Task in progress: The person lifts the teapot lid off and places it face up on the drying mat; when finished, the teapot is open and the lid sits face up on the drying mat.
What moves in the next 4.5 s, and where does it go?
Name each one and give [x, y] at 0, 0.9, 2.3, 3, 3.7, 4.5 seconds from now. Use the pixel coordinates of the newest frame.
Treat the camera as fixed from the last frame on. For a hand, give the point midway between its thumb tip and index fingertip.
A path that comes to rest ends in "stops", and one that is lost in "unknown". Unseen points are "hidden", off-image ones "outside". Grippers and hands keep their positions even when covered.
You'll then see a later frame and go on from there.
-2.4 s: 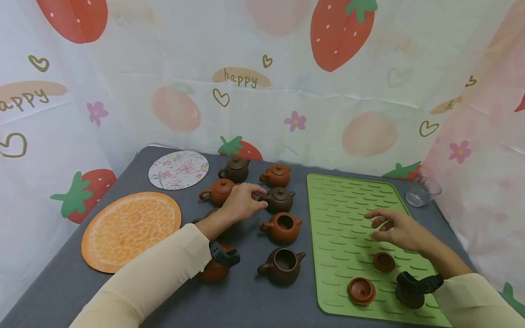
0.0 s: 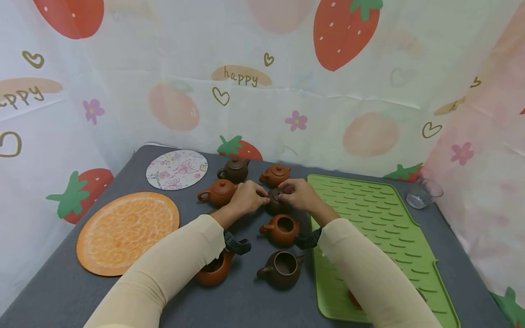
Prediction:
small dark brown teapot lid: [278, 195] [278, 192] [288, 188] [298, 184] [315, 184] [339, 193]
right hand: [275, 191] [277, 190] [282, 186] [291, 184] [308, 184] [330, 192]

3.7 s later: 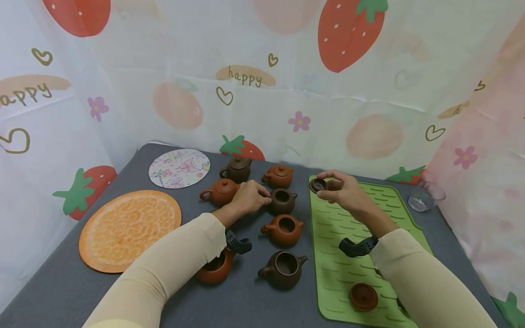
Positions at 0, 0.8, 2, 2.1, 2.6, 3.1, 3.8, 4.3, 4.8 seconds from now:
small dark brown teapot lid: [317, 185] [341, 195] [364, 220] [366, 222] [373, 230] [378, 236] stops
left hand: [268, 196] [268, 196] [268, 196] [268, 196] [268, 196] [268, 196] [268, 196] [267, 191] [259, 164]
right hand: [310, 185] [332, 193] [353, 215] [354, 217] [360, 224] [364, 230] [366, 233] [371, 225] [366, 199]

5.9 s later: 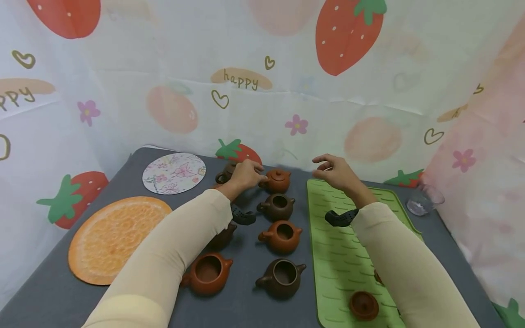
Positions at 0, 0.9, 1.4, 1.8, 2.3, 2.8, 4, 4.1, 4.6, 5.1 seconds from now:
small red clay teapot lid: [279, 175] [279, 175] [275, 175] [275, 174] [275, 171] [278, 171] [290, 163] [291, 163] [296, 165] [304, 168]
right hand: [305, 167] [275, 170] [272, 172] [273, 171] [275, 171] [274, 165] [284, 163] [286, 163] [290, 166] [297, 169]

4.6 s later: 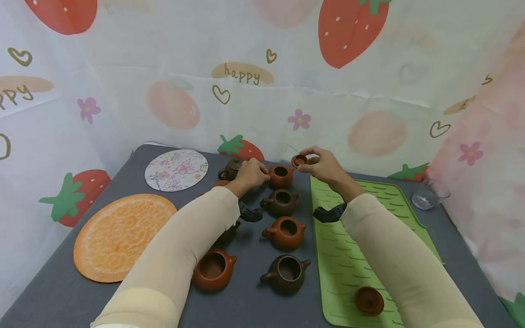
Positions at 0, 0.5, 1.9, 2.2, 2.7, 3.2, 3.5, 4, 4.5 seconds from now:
small red clay teapot lid: [299, 161] [307, 164] [337, 184] [346, 189] [353, 193] [360, 198] [364, 203] [371, 208] [374, 211]
right hand: [293, 162] [300, 165] [329, 183] [336, 187] [342, 192] [349, 196] [353, 200] [357, 204] [361, 207]

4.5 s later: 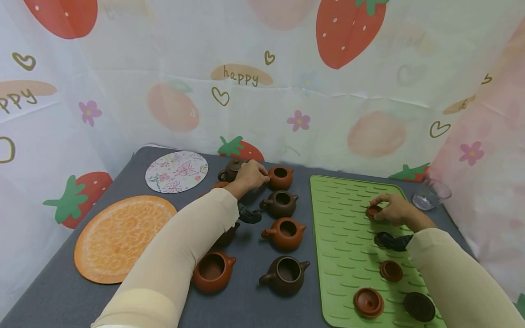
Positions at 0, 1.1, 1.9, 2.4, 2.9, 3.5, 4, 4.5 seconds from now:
left hand: [266, 176] [266, 157] [242, 158] [219, 177] [199, 201] [201, 217] [202, 222] [202, 221]
right hand: [361, 207] [372, 189] [378, 181] [365, 185] [341, 192] [300, 198] [260, 206] [235, 208]

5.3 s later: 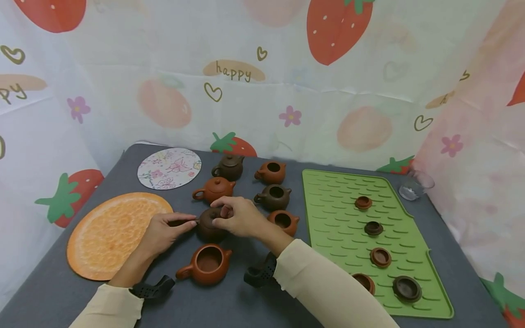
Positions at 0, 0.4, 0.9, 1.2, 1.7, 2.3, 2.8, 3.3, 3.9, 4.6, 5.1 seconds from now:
wide brown teapot lid: [212, 217] [209, 218] [209, 218] [210, 216] [210, 211] [214, 203] [222, 199] [232, 197] [249, 197] [281, 202] [300, 208]
right hand: [212, 211] [210, 213] [211, 211] [212, 209] [219, 206] [218, 193] [221, 193] [228, 193] [243, 195] [274, 200] [289, 207]

